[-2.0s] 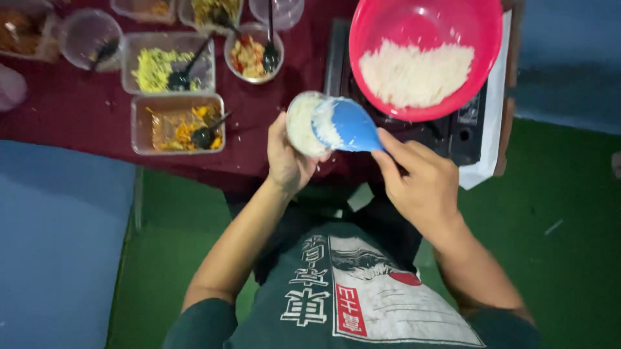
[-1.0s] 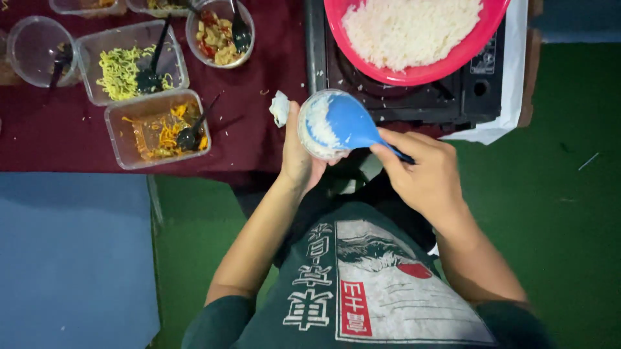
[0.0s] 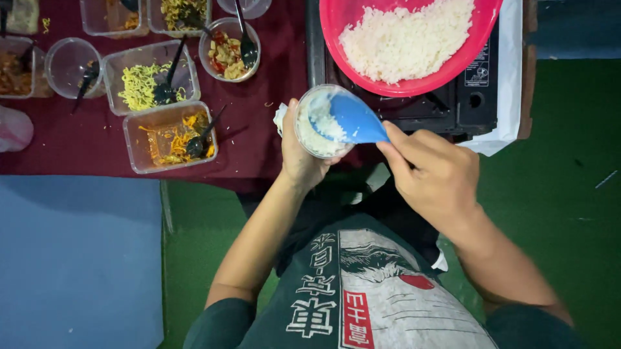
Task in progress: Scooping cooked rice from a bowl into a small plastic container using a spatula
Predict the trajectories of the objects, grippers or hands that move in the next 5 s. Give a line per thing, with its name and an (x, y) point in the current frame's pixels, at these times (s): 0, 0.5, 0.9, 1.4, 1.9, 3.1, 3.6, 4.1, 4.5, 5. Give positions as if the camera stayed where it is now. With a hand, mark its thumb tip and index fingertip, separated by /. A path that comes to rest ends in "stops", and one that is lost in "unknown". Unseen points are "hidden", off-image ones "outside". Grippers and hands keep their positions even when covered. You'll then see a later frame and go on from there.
blue plastic rice spatula: (358, 120) (374, 116) (346, 166) (349, 158) (369, 180) (370, 167) (359, 171) (351, 166) (356, 138) (341, 144)
small round clear plastic container of rice: (326, 121) (332, 142) (310, 171) (320, 159) (335, 173) (336, 174) (327, 170) (321, 151) (306, 145) (316, 145)
left hand: (291, 96)/(336, 105) (303, 126)/(334, 117) (282, 154)/(320, 152) (288, 135)/(328, 148) (302, 149)/(339, 162) (309, 156)/(351, 158) (300, 154)/(337, 155) (291, 136)/(327, 123) (271, 128)/(315, 125) (280, 132)/(326, 119)
right hand: (386, 142)/(384, 129) (394, 143)/(395, 128) (370, 182)/(367, 172) (373, 176)/(370, 164) (390, 197)/(385, 182) (393, 185)/(390, 165) (380, 184)/(374, 163) (377, 182)/(363, 154) (383, 160)/(377, 140) (369, 162)/(362, 141)

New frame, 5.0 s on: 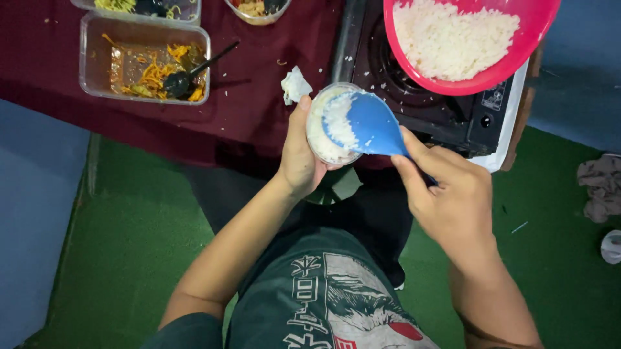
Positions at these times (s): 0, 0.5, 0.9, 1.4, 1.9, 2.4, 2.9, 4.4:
blue plastic rice spatula: (376, 127) (369, 144) (386, 133) (391, 135) (387, 142) (379, 137) (374, 134) (366, 133)
small round clear plastic container of rice: (337, 124) (333, 138) (330, 137) (330, 135) (339, 137) (330, 133) stops
left hand: (303, 97)/(354, 99) (307, 110)/(349, 125) (301, 108)/(341, 116) (304, 109)/(343, 109) (313, 108)/(355, 117) (303, 102)/(346, 112) (296, 99)/(340, 109) (299, 105)/(349, 117)
right hand: (401, 155)/(403, 129) (391, 171)/(390, 142) (407, 162)/(411, 134) (412, 164)/(413, 136) (407, 168)/(406, 141) (401, 164)/(399, 138) (397, 163)/(396, 135) (390, 160)/(394, 138)

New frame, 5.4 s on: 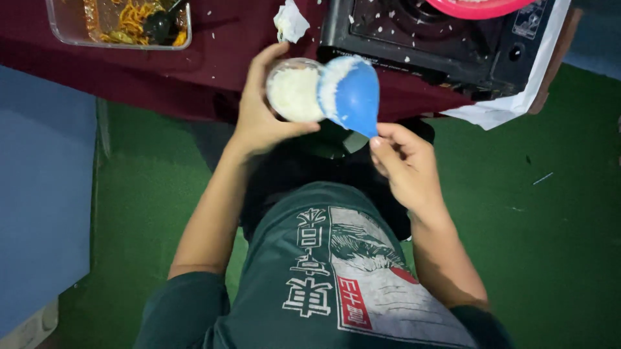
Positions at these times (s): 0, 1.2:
blue plastic rice spatula: (355, 99) (383, 139)
small round clear plastic container of rice: (296, 91) (361, 128)
left hand: (317, 130)/(281, 47) (368, 174)/(371, 76)
right hand: (374, 141)/(366, 132) (407, 87)/(362, 99)

